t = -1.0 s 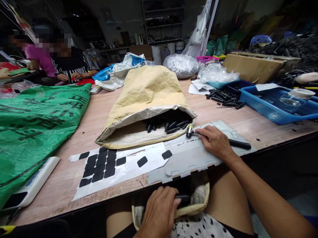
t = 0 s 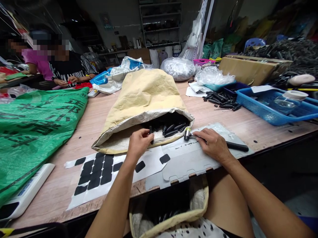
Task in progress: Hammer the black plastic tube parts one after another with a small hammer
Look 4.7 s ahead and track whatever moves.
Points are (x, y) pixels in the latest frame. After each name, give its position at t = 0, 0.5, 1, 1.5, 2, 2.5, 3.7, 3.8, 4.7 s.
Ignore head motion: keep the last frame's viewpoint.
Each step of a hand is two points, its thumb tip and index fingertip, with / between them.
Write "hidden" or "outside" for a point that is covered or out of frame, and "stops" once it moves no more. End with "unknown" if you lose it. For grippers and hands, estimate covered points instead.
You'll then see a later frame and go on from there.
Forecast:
small hammer with black handle: (187, 134) (187, 134) (174, 142) (171, 143) (185, 134) (187, 137) (187, 136) (187, 138) (183, 136)
black plastic tube: (151, 134) (166, 151) (167, 153) (167, 153) (166, 152) (166, 150) hidden hidden hidden
black plastic tube: hidden hidden hidden hidden hidden hidden hidden (164, 129) (167, 152)
left hand: (155, 134)/(153, 134) (168, 155)/(167, 148) (169, 156)/(168, 152) (169, 156)/(167, 153) (168, 152)/(168, 152) (163, 144)/(160, 156) (167, 126)/(163, 129) (166, 127)/(163, 130) (168, 155)/(166, 152)
right hand: (198, 138)/(194, 133) (198, 138)/(194, 133) (186, 150)/(179, 142) (185, 156)/(173, 146) (197, 144)/(190, 136) (199, 142)/(193, 137) (199, 141)/(193, 137) (199, 141)/(193, 137) (194, 144)/(188, 136)

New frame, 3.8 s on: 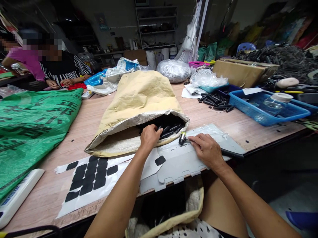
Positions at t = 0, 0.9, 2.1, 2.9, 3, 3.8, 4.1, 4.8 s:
black plastic tube: (160, 131) (163, 154) (162, 152) (167, 158) (174, 183) hidden hidden hidden
black plastic tube: hidden hidden hidden hidden hidden (167, 133) (163, 139) (162, 154)
left hand: (162, 128)/(158, 132) (163, 157)/(162, 154) (163, 152)/(162, 153) (164, 158)/(165, 166) (171, 181)/(172, 187) (166, 130)/(163, 129) (166, 142)/(164, 140) (162, 157)/(162, 153)

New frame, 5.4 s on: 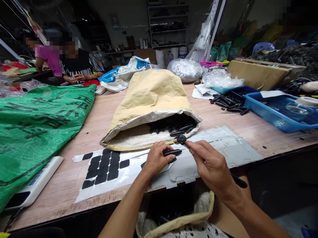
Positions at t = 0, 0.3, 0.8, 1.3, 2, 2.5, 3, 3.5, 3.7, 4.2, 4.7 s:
small hammer with black handle: (182, 139) (173, 148) (186, 136) (196, 140) (191, 138) (180, 146) (196, 131) (189, 133) (179, 148) (183, 143) (195, 136)
left hand: (173, 156)/(174, 152) (173, 156)/(172, 154) (173, 155)/(173, 152) (169, 145)/(169, 156) (175, 154)/(174, 151) (174, 155)/(174, 152) (173, 156)/(174, 152) (175, 155)/(175, 152) (175, 156)/(175, 153) (175, 158)/(174, 154) (173, 158)/(174, 153)
right hand: (193, 152)/(184, 142) (190, 156)/(178, 147) (197, 149)/(188, 139) (209, 144)/(201, 138) (201, 147)/(194, 139) (196, 152)/(184, 144) (205, 144)/(196, 135) (200, 147)/(191, 138) (197, 155)/(186, 146) (197, 155)/(187, 146) (207, 141)/(201, 136)

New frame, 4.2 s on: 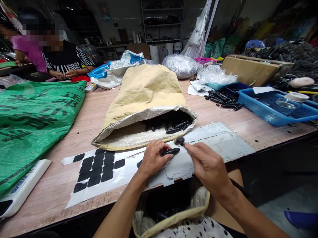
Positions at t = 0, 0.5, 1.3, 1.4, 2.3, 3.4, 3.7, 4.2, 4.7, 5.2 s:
small hammer with black handle: (180, 141) (191, 133) (191, 134) (190, 133) (184, 135) (187, 135) (187, 135) (187, 135) (188, 134) (170, 145)
black plastic tube: hidden hidden hidden hidden hidden (173, 131) (173, 131) (173, 133) (171, 149) (166, 149)
left hand: (171, 155)/(171, 152) (169, 155)/(170, 151) (169, 154)/(169, 145) (168, 154)/(169, 145) (169, 153)/(170, 148) (169, 209)/(170, 201) (178, 153)/(178, 150) (170, 137)/(170, 135) (168, 152)/(168, 148) (168, 152)/(167, 150)
right hand: (194, 152)/(184, 143) (202, 137)/(197, 133) (202, 139)/(195, 134) (201, 138)/(194, 132) (194, 142)/(187, 136) (196, 140)/(192, 135) (197, 140)/(192, 135) (196, 140)/(192, 135) (198, 140)/(192, 133) (182, 153)/(172, 145)

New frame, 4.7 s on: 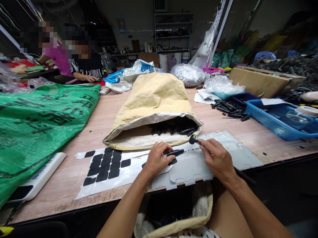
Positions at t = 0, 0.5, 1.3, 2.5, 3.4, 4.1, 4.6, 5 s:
small hammer with black handle: (193, 139) (175, 149) (193, 137) (194, 138) (194, 139) (193, 137) (176, 143) (181, 141)
black plastic tube: (175, 153) (170, 153) (175, 153) (170, 207) hidden hidden hidden hidden
black plastic tube: hidden hidden hidden hidden (160, 132) (172, 153) stops
left hand: (173, 156)/(173, 152) (173, 156)/(171, 154) (171, 156)/(173, 152) (171, 211)/(171, 211) (161, 135)/(159, 134) (173, 156)/(172, 152) stops
right hand: (202, 146)/(196, 139) (186, 158)/(177, 148) (204, 144)/(198, 138) (203, 145)/(199, 139) (203, 145)/(199, 139) (201, 145)/(196, 138) (186, 153)/(178, 146) (189, 151)/(181, 143)

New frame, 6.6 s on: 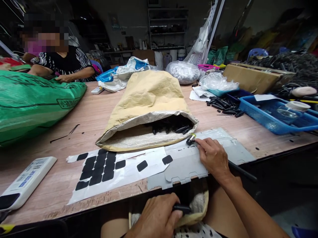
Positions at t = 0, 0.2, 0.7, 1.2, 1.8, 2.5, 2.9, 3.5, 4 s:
small hammer with black handle: (191, 140) (191, 140) (191, 140) (191, 139) (191, 140) (192, 140) (172, 143) (171, 146) (185, 141)
black plastic tube: (154, 130) (154, 130) (154, 130) (154, 131) (158, 136) (166, 152) (165, 152) (164, 152) (166, 149)
left hand: (178, 213)/(179, 210) (166, 216)/(167, 208) (149, 130)/(155, 126) (157, 132)/(157, 129) (157, 138)/(157, 136) (167, 154)/(166, 151) (166, 154)/(166, 151) (166, 155)/(166, 152) (164, 147)/(164, 154)
right hand: (201, 146)/(196, 140) (201, 145)/(196, 139) (201, 146)/(195, 140) (200, 146)/(196, 139) (201, 145)/(195, 139) (201, 145)/(196, 139) (181, 151)/(174, 144) (181, 152)/(174, 146) (194, 145)/(189, 140)

